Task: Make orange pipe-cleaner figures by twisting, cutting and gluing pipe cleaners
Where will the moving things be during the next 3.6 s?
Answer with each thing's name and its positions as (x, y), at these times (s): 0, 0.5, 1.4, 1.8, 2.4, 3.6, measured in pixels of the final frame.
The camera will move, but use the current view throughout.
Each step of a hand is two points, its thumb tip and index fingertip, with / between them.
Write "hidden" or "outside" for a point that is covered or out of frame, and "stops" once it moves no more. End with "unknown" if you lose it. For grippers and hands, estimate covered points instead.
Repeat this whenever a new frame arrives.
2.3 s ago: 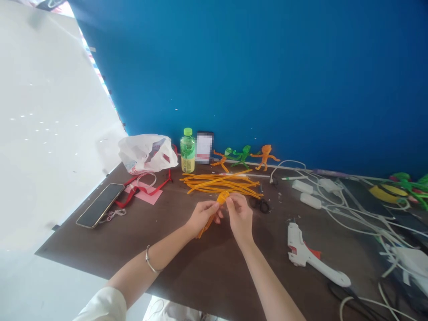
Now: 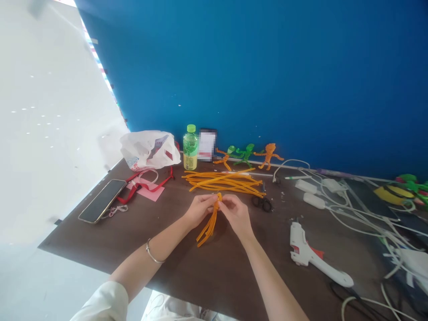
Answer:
orange pipe-cleaner bundle with coiled head: (216, 210) (216, 210) (218, 201) (217, 200) (215, 203) (215, 205)
left hand: (217, 197)/(222, 199) (218, 198)/(223, 196) (220, 198)/(218, 208) (219, 197)/(219, 195) (218, 197)/(219, 203) (218, 197)/(221, 200)

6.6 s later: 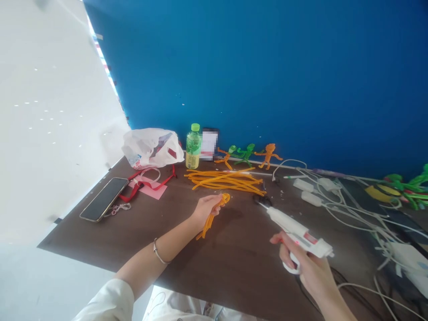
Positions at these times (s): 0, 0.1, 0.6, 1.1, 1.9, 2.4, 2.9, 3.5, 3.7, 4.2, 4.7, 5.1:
white hot glue gun: (298, 235) (283, 233) (262, 224) (260, 224) (262, 226) (260, 224) (259, 224) (261, 224) (260, 224) (260, 223) (259, 223) (267, 224)
right hand: (278, 234)/(271, 239) (271, 231)/(264, 237) (252, 225)/(247, 233) (251, 226)/(246, 234) (252, 227)/(246, 236) (249, 225)/(245, 236) (248, 225)/(247, 235) (250, 226)/(250, 239) (250, 225)/(250, 238) (250, 224)/(250, 238) (250, 224)/(249, 235) (261, 226)/(250, 229)

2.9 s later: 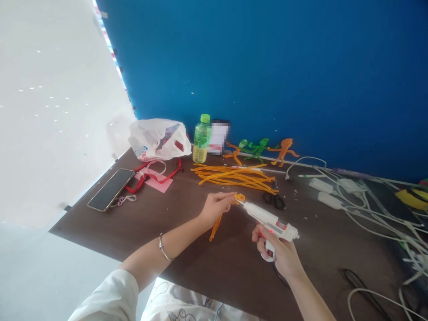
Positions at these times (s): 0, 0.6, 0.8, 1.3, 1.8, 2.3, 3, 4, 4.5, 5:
orange pipe-cleaner bundle with coiled head: (232, 202) (232, 202) (232, 202) (231, 202) (231, 202) (226, 205) (237, 210) (240, 216) (231, 204) (233, 203)
white hot glue gun: (271, 225) (273, 225) (273, 225) (272, 224) (271, 224) (281, 226) (276, 226) (274, 207) (281, 238) (274, 233)
left hand: (235, 196)/(238, 194) (236, 195)/(239, 194) (236, 195)/(239, 194) (236, 194)/(240, 196) (236, 195)/(240, 197) (233, 195)/(238, 198) (241, 204)/(247, 203) (245, 211)/(249, 211) (237, 197)/(243, 196) (237, 198)/(244, 195)
right hand: (259, 225)/(257, 235) (261, 226)/(260, 240) (261, 225)/(261, 239) (261, 224)/(260, 238) (261, 224)/(259, 236) (274, 228)/(261, 230) (255, 221)/(263, 213) (255, 210)/(260, 205) (263, 234)/(257, 239) (262, 231)/(257, 242)

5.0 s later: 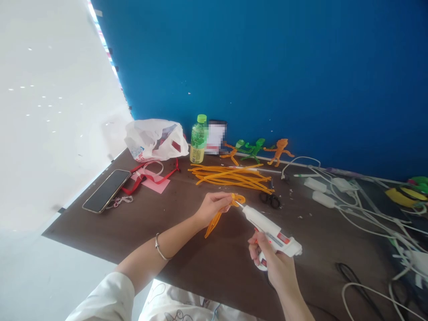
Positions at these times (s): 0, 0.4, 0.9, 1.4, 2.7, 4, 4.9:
right hand: (258, 231)/(253, 242) (256, 231)/(255, 250) (257, 234)/(251, 244) (254, 233)/(248, 242) (258, 234)/(254, 251) (264, 232)/(255, 237) (256, 231)/(248, 237)

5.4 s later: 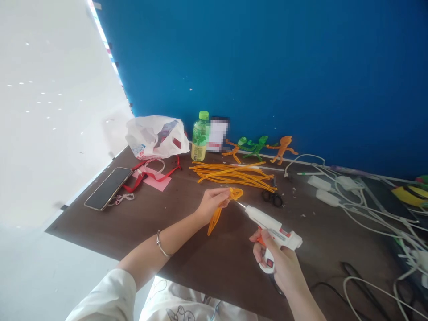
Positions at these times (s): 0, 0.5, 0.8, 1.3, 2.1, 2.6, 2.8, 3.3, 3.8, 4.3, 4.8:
orange pipe-cleaner bundle with coiled head: (228, 199) (228, 199) (231, 201) (232, 201) (229, 202) (229, 203) (228, 203) (229, 202) (232, 203) (235, 204) (241, 200)
white hot glue gun: (272, 230) (298, 222) (297, 226) stops
left hand: (231, 192)/(237, 192) (232, 192)/(237, 191) (235, 196)/(239, 193) (235, 196)/(239, 193) (235, 194)/(237, 195) (234, 194)/(234, 196) (234, 194)/(234, 196) (233, 194)/(234, 195) (238, 201)/(241, 192) (240, 202)/(239, 198) (241, 202)/(238, 212)
right hand: (263, 230)/(255, 240) (294, 222)/(300, 226) (247, 207)/(245, 202) (242, 201)/(241, 202) (241, 203)/(238, 202) (239, 206)/(234, 202) (240, 204)/(237, 203) (237, 201)/(239, 199) (243, 199)/(243, 197) (246, 198)/(245, 200) (250, 198)/(250, 200)

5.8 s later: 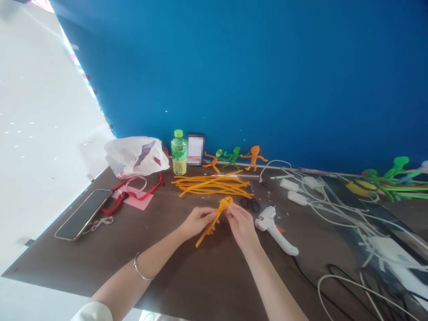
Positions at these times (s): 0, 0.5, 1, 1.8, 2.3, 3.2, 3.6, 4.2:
orange pipe-cleaner bundle with coiled head: (218, 213) (217, 210) (218, 207) (214, 212) (218, 210) (215, 208) (215, 207) (209, 207)
left hand: (218, 212)/(220, 221) (216, 210)/(219, 217) (213, 208)/(214, 203) (202, 195)/(199, 196) (219, 212)/(219, 216) (215, 208)/(216, 216) (215, 208)/(217, 216) (210, 203)/(213, 206)
right hand: (228, 205)/(229, 208) (225, 206)/(224, 206) (223, 208)/(223, 207) (224, 208)/(225, 207) (229, 205)/(229, 205) (235, 204)/(233, 203) (220, 208)/(222, 205) (236, 203)/(231, 205)

